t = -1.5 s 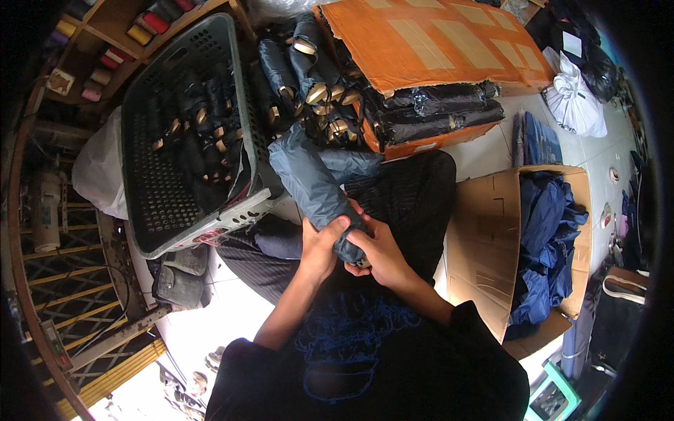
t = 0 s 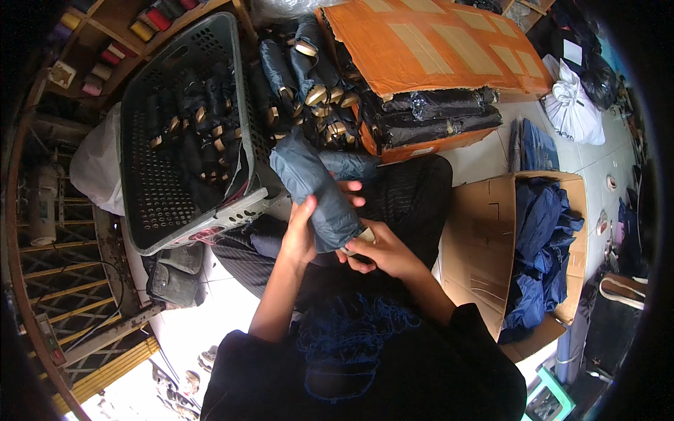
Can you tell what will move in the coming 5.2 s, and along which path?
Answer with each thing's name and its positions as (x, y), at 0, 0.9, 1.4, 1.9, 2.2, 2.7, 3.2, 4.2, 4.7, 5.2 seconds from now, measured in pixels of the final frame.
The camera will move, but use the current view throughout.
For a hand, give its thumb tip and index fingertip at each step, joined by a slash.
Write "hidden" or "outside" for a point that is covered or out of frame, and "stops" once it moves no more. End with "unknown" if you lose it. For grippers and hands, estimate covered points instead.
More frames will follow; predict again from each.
folded umbrella in blue-grey sleeve: (318, 196) (340, 163) (343, 198) (343, 198) (343, 198) (343, 198) (343, 198) hidden hidden hidden
grey plastic laundry basket: (192, 139) (192, 139) (192, 139) (192, 139) (192, 139) (189, 161) (196, 153) stops
left hand: (323, 196)/(340, 181) (333, 181)/(317, 156) (245, 370)/(212, 345) unknown
right hand: (348, 242)/(342, 241) (357, 151)/(351, 130) (358, 223)/(357, 207) (359, 244)/(357, 229) (373, 243)/(372, 229) (332, 227)/(325, 213) (355, 214)/(352, 206) (166, 121)/(169, 120) (199, 117)/(206, 103) (211, 114)/(193, 109)

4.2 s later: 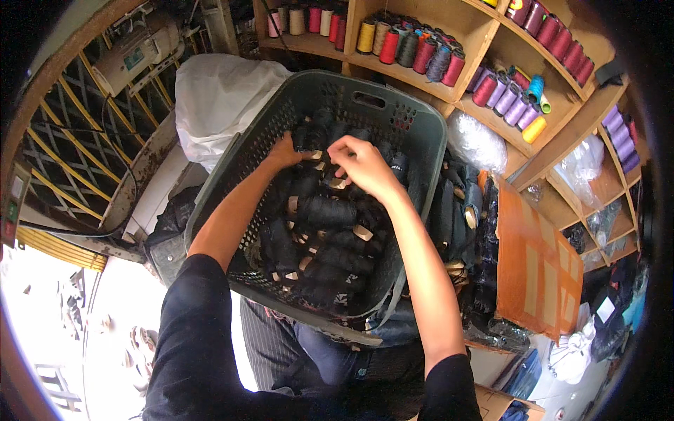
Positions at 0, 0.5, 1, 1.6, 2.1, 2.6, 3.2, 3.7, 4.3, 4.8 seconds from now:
black folded umbrella with white print: hidden hidden (344, 160) (315, 172) hidden hidden hidden hidden hidden hidden
dark blue folded umbrella: hidden hidden hidden hidden (372, 162) (364, 172) (350, 171) (332, 169) hidden hidden
dark blue folded umbrella with white print: hidden hidden hidden hidden hidden hidden hidden (380, 159) (400, 170) (340, 224)
left hand: (312, 155)/(291, 133) (327, 164)/(303, 142) (313, 163)/(294, 141) (294, 192)/(300, 170) (286, 187)/(288, 180) (269, 209)/(290, 202) (294, 190)/(296, 191) (299, 168)/(295, 168) (302, 180)/(298, 176) (303, 178)/(298, 174)
right hand: (336, 156)/(336, 155) (345, 169)/(356, 161) (354, 177)/(344, 154) (364, 168)/(365, 162) (335, 183)/(332, 165) (357, 174)/(369, 159) (359, 142)/(359, 140) (341, 192)/(350, 166) (377, 193)/(396, 177) (342, 161)/(343, 178)

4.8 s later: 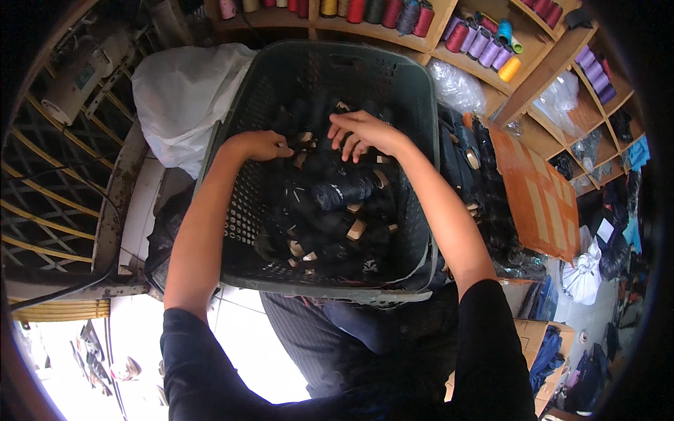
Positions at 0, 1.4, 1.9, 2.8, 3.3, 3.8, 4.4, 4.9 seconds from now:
bunch of navy umbrella sleeves: hidden hidden hidden (536, 385) (536, 385) (521, 380) (516, 375) (510, 379)
left hand: (293, 154)/(285, 151) (292, 148)/(283, 147) (291, 150)/(282, 149) (293, 162)/(288, 157) (535, 294)/(540, 287) (497, 403)/(501, 386) (485, 408)/(487, 397) (475, 410)/(484, 400)
right hand: (334, 126)/(336, 144) (335, 171)/(340, 162) (307, 184)/(312, 177) (551, 361)/(548, 360) (490, 396)/(503, 379) (538, 357)/(549, 345) (528, 362)/(529, 354) (511, 333)/(518, 328)

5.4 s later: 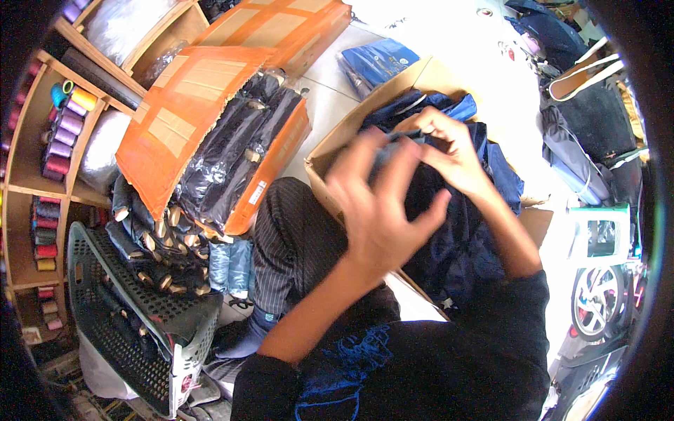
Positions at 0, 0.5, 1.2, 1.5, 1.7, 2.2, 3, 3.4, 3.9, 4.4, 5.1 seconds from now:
bunch of navy umbrella sleeves: (442, 205) (425, 199) (431, 197) (434, 192) (440, 194) (424, 197) (430, 194) (430, 194) (431, 192) (426, 194) (428, 196)
blue-grey umbrella sleeve: (398, 153) (274, 257) (296, 237) (296, 237) (296, 237) hidden hidden hidden hidden hidden hidden
blue-grey umbrella sleeve: hidden hidden hidden (386, 145) (387, 159) (301, 239) hidden hidden hidden hidden hidden
blue-grey umbrella sleeve: hidden hidden hidden hidden hidden hidden (399, 133) (305, 250) hidden hidden hidden
left hand: (434, 191)/(419, 154) (263, 239)/(244, 221) (390, 205)/(378, 190) (392, 189)/(381, 165) (386, 173)/(376, 146) (282, 228)/(267, 213) (340, 195)/(333, 172) (281, 238)/(273, 229) (339, 239)/(341, 221) (368, 249)/(365, 245) (372, 241)/(370, 230)
right hand: (408, 147)/(412, 141) (388, 178)/(390, 160) (389, 161)/(387, 139) (398, 153)/(391, 140) (405, 168)/(402, 150) (399, 198)/(407, 193) (416, 137)/(423, 129) (365, 185)/(357, 172) (382, 216)/(388, 206) (377, 182)/(370, 174) (387, 156)/(382, 149)

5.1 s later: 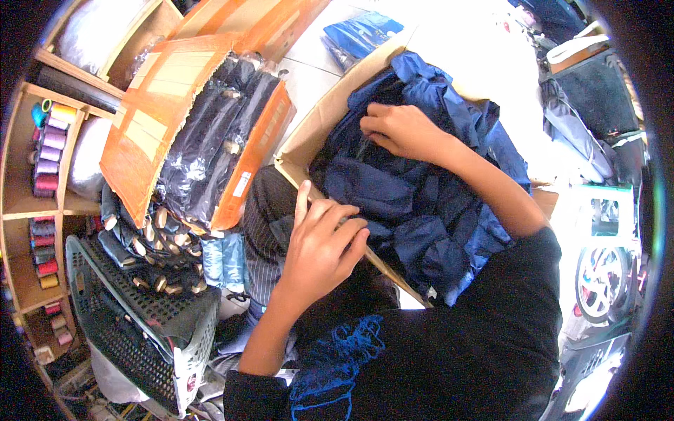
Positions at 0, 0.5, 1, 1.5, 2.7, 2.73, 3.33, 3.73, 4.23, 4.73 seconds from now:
bunch of navy umbrella sleeves: (423, 179) (435, 208) (421, 181) (433, 178) (452, 185) (449, 184) (432, 183) (441, 174) (422, 178) (437, 173)
blue-grey umbrella sleeve: (364, 145) (315, 157) (314, 252) (316, 261) hidden hidden hidden hidden hidden hidden
blue-grey umbrella sleeve: hidden hidden hidden hidden (388, 195) (378, 190) (324, 278) (324, 278) (324, 278) hidden
blue-grey umbrella sleeve: hidden hidden hidden hidden hidden hidden hidden hidden (298, 228) (330, 282)
left hand: (361, 233)/(358, 221) (274, 184)/(261, 159) (303, 262)/(280, 233) (271, 252)/(270, 243) (396, 197)/(388, 186) (387, 192)/(379, 180) (350, 251)/(347, 242) (406, 221)/(397, 209) (248, 258)/(222, 240) (412, 210)/(420, 205)
right hand: (376, 136)/(370, 130) (399, 165)/(396, 136) (423, 232)/(402, 216) (475, 159)/(459, 130) (477, 151)/(459, 128) (477, 152)/(459, 129) (479, 156)/(461, 130) (476, 156)/(458, 131) (478, 152)/(458, 130) (472, 154)/(456, 131)

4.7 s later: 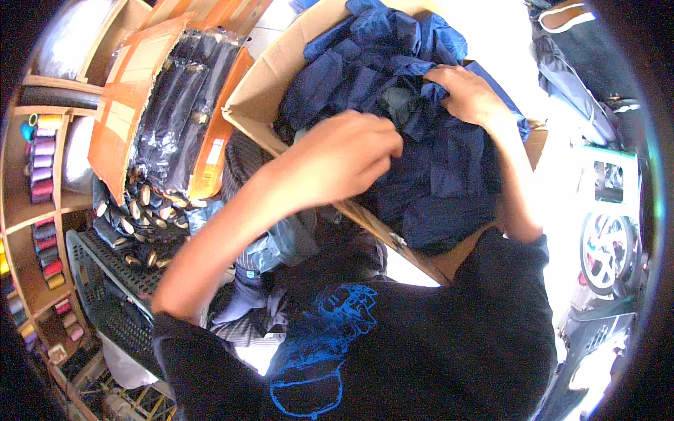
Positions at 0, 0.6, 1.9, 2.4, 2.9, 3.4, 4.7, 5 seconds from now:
bunch of navy umbrella sleeves: (411, 121) (414, 124) (416, 124) (398, 127) (408, 122) (404, 123) stops
blue-grey umbrella sleeve: (397, 103) (397, 103) (394, 105) (242, 262) (275, 242) stops
left hand: (372, 156)/(382, 151) (343, 164)/(342, 162) (376, 87)/(376, 98) (236, 229)/(220, 210) (336, 123)/(341, 123) (365, 132)/(355, 132) (351, 138)/(355, 128) (359, 133)/(356, 126)
right hand: (449, 100)/(428, 77) (443, 100)/(421, 79) (455, 102)/(432, 78) (454, 100)/(432, 79) (465, 103)/(445, 84) stops

